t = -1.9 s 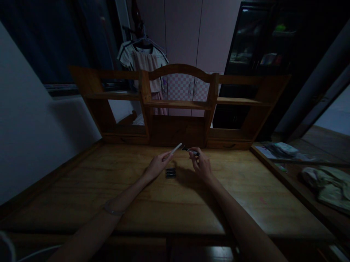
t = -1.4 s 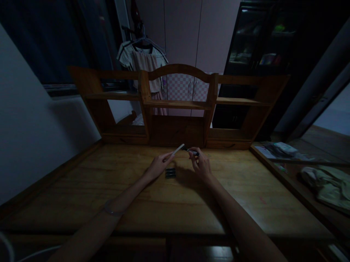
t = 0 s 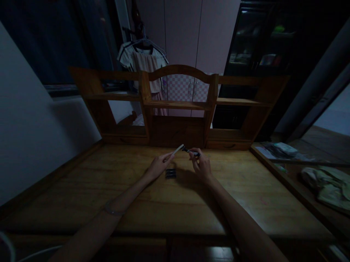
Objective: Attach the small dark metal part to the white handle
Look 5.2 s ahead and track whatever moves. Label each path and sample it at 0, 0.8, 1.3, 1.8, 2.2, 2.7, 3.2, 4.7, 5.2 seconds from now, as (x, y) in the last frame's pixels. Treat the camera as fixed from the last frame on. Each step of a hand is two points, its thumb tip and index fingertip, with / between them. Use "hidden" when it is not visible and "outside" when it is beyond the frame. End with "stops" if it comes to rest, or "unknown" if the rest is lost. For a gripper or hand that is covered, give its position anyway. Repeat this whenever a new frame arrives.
left hand: (174, 157)/(175, 153) (173, 157)/(175, 153) (174, 156)/(175, 153) (174, 157)/(176, 154) (173, 156)/(173, 162) stops

